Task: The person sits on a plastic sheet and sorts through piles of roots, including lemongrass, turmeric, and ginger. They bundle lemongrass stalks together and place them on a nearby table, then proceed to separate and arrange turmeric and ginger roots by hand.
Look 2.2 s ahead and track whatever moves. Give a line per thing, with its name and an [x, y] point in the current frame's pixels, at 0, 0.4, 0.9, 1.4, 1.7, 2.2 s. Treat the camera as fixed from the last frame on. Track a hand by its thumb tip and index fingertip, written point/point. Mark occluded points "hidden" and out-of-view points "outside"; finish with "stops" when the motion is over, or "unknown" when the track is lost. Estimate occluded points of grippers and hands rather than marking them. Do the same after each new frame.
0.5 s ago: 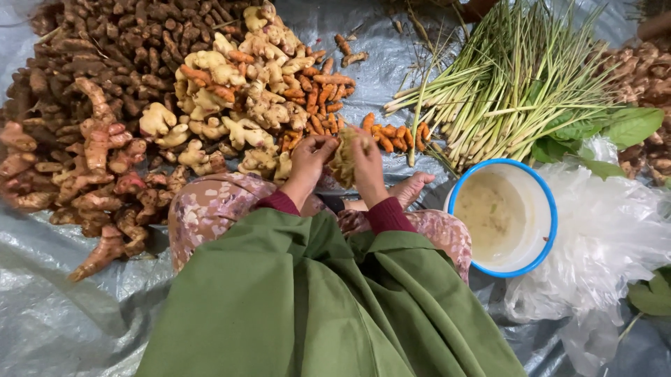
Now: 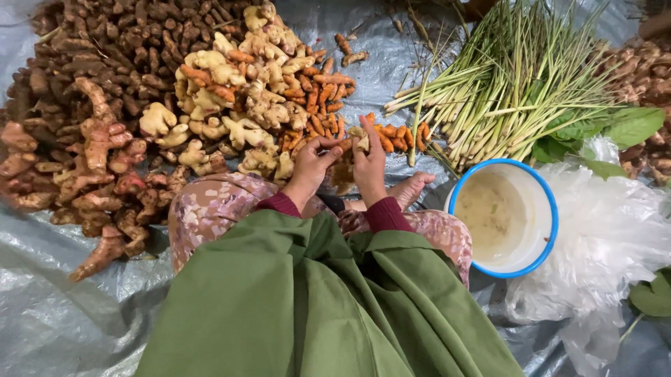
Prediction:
folded lemongrass and ginger bundle: [349, 159] [343, 156] [338, 155] [349, 165] [340, 160] [333, 164]
small orange turmeric piece: [337, 152] [341, 152] [346, 152] [351, 153] [344, 146] [332, 135]
left hand: [343, 147]/[339, 140] [344, 152]/[339, 139] [332, 142]/[332, 133] [346, 151]/[344, 141] [338, 145]/[337, 136] [331, 140]/[331, 130]
right hand: [358, 138]/[362, 123] [352, 141]/[357, 115] [353, 143]/[345, 127] [369, 134]/[361, 135] [346, 140]/[342, 128] [346, 141]/[341, 127]

